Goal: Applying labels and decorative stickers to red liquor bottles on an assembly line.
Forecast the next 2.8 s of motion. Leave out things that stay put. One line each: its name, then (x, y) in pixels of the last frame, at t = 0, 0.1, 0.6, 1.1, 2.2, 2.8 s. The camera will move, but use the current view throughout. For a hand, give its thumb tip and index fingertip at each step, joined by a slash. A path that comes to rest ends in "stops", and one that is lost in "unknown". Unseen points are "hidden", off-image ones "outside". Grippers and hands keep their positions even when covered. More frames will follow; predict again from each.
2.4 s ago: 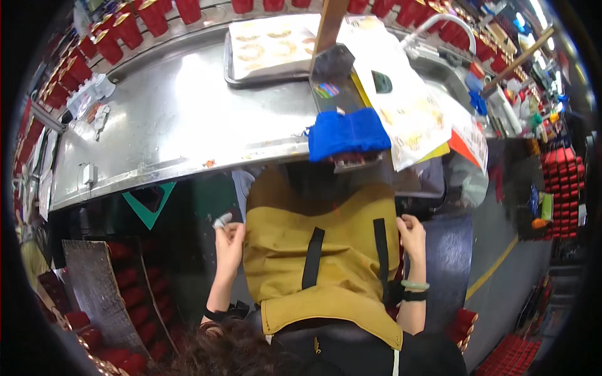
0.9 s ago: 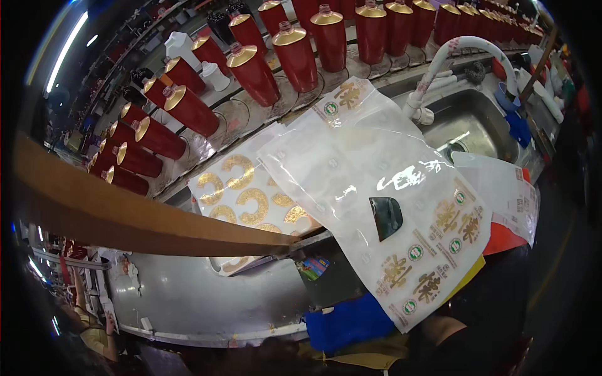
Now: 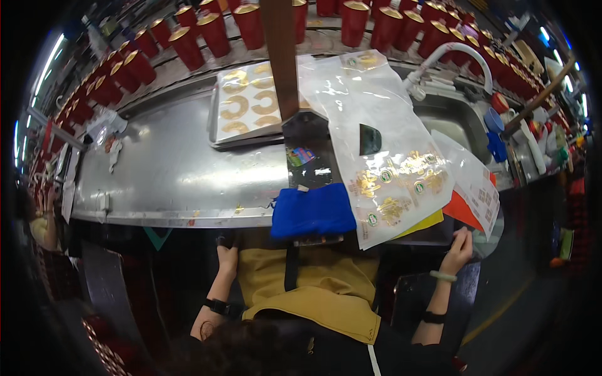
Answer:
red bottle with gold shoulder: (187, 49) (187, 49) (187, 49) (187, 49) (248, 11) (281, 14)
red bottle with gold shoulder: (140, 68) (140, 68) (140, 68) (140, 68) (212, 37) (225, 27)
left hand: (239, 239)/(231, 230) (232, 239)/(220, 228) (197, 231)/(200, 208) (231, 51)/(208, 33) (223, 23)/(208, 19) (259, 25)/(245, 14)
right hand: (461, 228)/(453, 234) (439, 193)/(437, 195) (361, 149)/(373, 128) (363, 130)/(368, 120) (291, 19)/outside (322, 23)/(331, 4)

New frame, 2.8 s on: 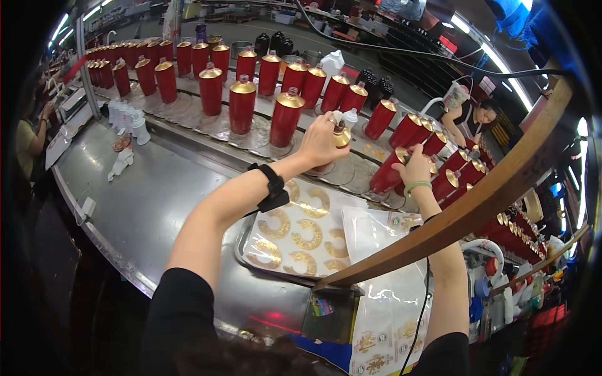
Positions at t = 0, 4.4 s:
red bottle with gold shoulder: (389, 171) (250, 305)
red bottle with gold shoulder: (331, 149) (169, 213)
right hand: (394, 166)/(412, 150) (270, 335)/(272, 318)

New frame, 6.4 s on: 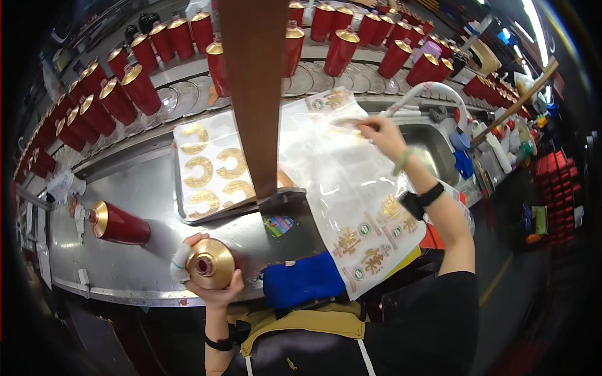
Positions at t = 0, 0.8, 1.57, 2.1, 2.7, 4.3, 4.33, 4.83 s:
red bottle with gold shoulder: (213, 263) (206, 263) (225, 247) (222, 242) (207, 227) (224, 240) (224, 241) (226, 247)
small dark green squeegee: hidden hidden (400, 174) (348, 236) (353, 244) (325, 242) (324, 241) (310, 243)
gold C-shaped decal: (347, 125) (401, 164) (376, 178) (321, 211) (327, 214) (300, 212) (299, 213) (287, 216)
left hand: (239, 271)/(187, 247) (234, 270)/(182, 248) (106, 341)/(94, 333) (247, 282)/(185, 221) (153, 220)/(192, 200) (244, 261)/(194, 233) (243, 261)/(192, 233) (252, 259)/(189, 237)
right hand: (357, 128)/(356, 125) (393, 158)/(395, 152) (379, 178)/(382, 180) (325, 225)/(315, 217) (328, 236)/(322, 213) (295, 239)/(289, 210) (294, 239)/(288, 210) (280, 248)/(274, 217)

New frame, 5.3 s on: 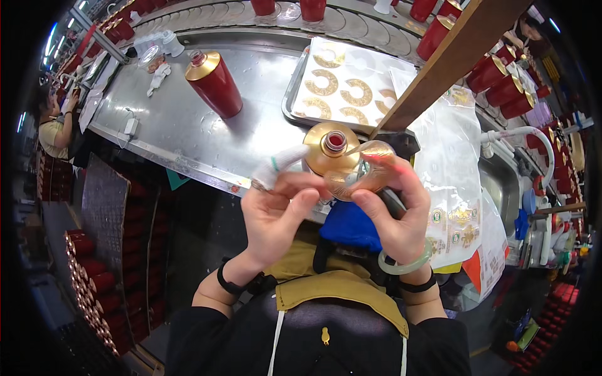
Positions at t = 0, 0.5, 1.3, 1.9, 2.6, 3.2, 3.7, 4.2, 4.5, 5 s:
small dark green squeegee: (392, 203) (383, 181) (381, 172) stops
gold C-shaped decal: (361, 170) (336, 162) stops
left hand: (316, 196)/(302, 149) (312, 180)/(286, 130) (313, 157)/(298, 128) (310, 156)/(294, 124) (313, 154)/(294, 127) (313, 154)/(293, 128) (323, 162)/(294, 117) (312, 154)/(294, 124) (312, 154)/(296, 127) (313, 154)/(296, 122)
right hand: (356, 193)/(367, 155) (349, 168)/(363, 141) (350, 159)/(362, 133) stops

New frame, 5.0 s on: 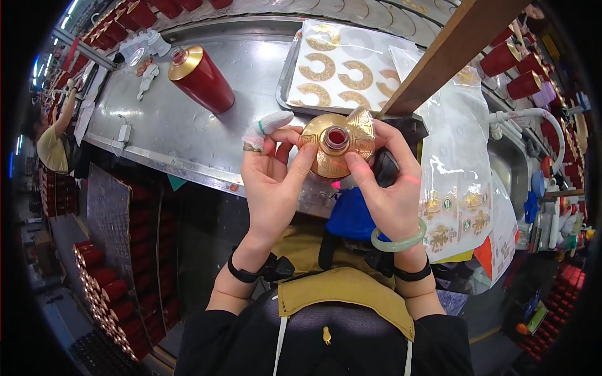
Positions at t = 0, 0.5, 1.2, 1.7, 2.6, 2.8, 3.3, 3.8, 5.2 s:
red bottle with gold shoulder: (333, 148) (339, 149) (342, 147) (343, 146) (335, 141) (337, 141) (339, 137) stops
small dark green squeegee: (385, 167) (378, 168) (381, 167) (383, 167) (385, 160) stops
gold C-shaped decal: (339, 154) (349, 148) (348, 148) (351, 147) (353, 138) (355, 136) (355, 135) (354, 132) (349, 137)
left hand: (311, 149)/(290, 114) (313, 141)/(294, 110) (324, 129)/(310, 107) (315, 123)/(312, 105) (363, 163)/(346, 138) (366, 155)/(321, 120) (360, 158)/(331, 112) (361, 150)/(329, 119) (356, 154)/(336, 120)
right hand: (344, 160)/(361, 128) (333, 165)/(351, 120) (338, 166)/(354, 123) (339, 166)/(357, 122) (362, 148)/(365, 125) (356, 145)/(368, 121) stops

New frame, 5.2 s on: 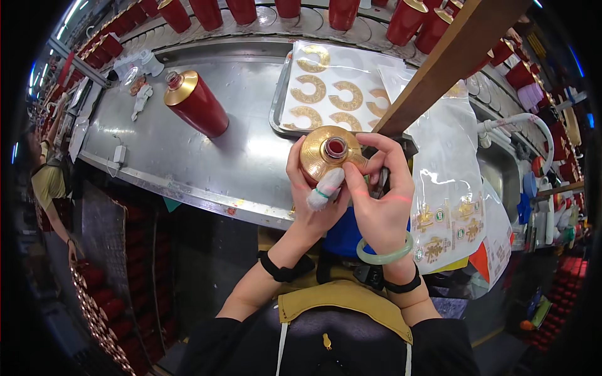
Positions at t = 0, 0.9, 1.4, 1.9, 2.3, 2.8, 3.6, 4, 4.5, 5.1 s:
red bottle with gold shoulder: (331, 158) (321, 163) (324, 168) (325, 166) (325, 168) (331, 163) (327, 164) (336, 158) (334, 173) (318, 155)
small dark green squeegee: (381, 180) (367, 177) (374, 187) (364, 185) (379, 183) (376, 182) hidden hidden hidden hidden
gold C-shaped decal: (341, 160) (326, 168) (328, 170) (331, 170) (329, 172) (333, 170) (331, 165) (340, 157) (340, 171) (325, 149)
left hand: (349, 175)/(328, 144) (346, 185)/(299, 146) (341, 197)/(309, 141) (345, 187)/(302, 143) (340, 191)/(308, 146) (314, 170)/(307, 132) (350, 188)/(299, 146) (354, 172)/(318, 143) (361, 178)/(324, 148) (368, 207)/(364, 182)
right hand: (349, 166)/(359, 141) (320, 181)/(339, 138) (327, 187)/(350, 150) (319, 177)/(347, 140) (341, 172)/(349, 148) (336, 171)/(348, 146) (364, 153)/(345, 146) (387, 151)/(362, 139) (383, 187)/(371, 180) (296, 214)/(301, 211)

